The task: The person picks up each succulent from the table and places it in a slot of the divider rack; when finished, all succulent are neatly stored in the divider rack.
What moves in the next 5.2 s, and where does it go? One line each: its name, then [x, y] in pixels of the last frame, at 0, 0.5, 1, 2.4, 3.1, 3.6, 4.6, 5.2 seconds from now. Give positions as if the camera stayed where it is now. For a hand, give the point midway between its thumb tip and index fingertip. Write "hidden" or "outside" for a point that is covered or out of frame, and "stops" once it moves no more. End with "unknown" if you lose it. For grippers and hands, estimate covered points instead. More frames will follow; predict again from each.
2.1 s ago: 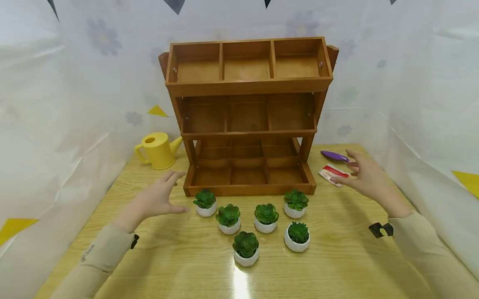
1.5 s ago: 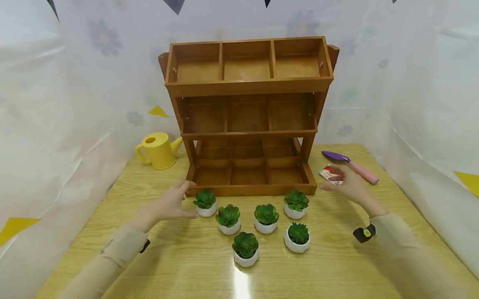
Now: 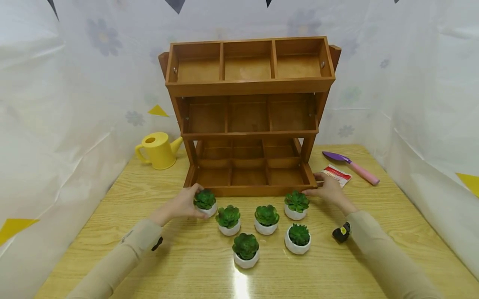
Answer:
small green succulent in white pot: [206, 203] [205, 203] [205, 202] [209, 174] [210, 175] stops
left hand: [208, 203] [209, 204] [208, 203] [211, 176] stops

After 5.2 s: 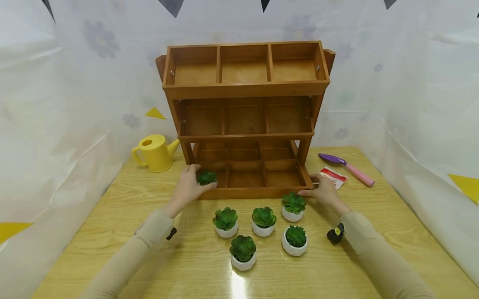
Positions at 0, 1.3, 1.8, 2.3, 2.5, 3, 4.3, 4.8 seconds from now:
light green succulent in white pot: [226, 223] [226, 223] [226, 222] [228, 217] [230, 213] [236, 197] [246, 174] [249, 175]
left hand: [210, 177] [231, 226] [230, 225] [231, 220] [233, 215] [239, 200] [249, 176] [251, 176]

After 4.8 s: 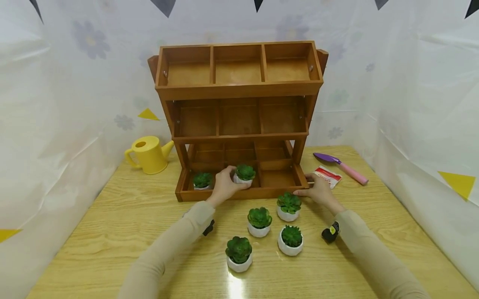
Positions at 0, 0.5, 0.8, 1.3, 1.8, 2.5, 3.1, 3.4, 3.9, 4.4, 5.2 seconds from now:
left hand: [246, 177] [246, 177] [246, 179] [245, 180] [243, 178] [251, 211] [259, 221] stops

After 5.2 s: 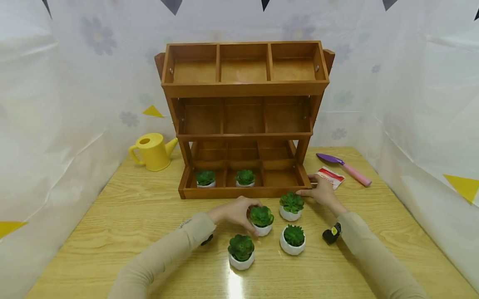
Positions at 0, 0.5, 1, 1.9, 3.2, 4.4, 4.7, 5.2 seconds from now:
green rosette succulent in white pot: [261, 220] [262, 215] [265, 205] [278, 185] [283, 174] stops
left hand: [264, 223] [264, 216] [269, 206] [281, 186] [286, 175] stops

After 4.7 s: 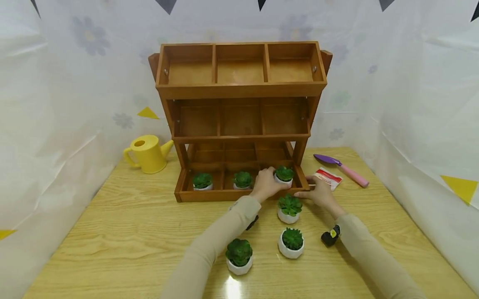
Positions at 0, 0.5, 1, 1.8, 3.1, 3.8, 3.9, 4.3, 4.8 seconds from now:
left hand: [285, 178] [285, 178] [285, 180] [283, 178] [245, 232] [241, 256] stops

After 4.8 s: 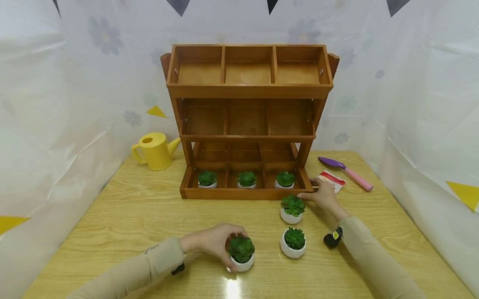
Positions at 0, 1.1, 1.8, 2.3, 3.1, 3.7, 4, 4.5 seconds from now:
dark green succulent in white pot: [241, 252] [221, 187] [207, 152] [201, 130] [204, 121] [207, 119] stops
left hand: [245, 256] [225, 189] [210, 152] [205, 131] [207, 122] stops

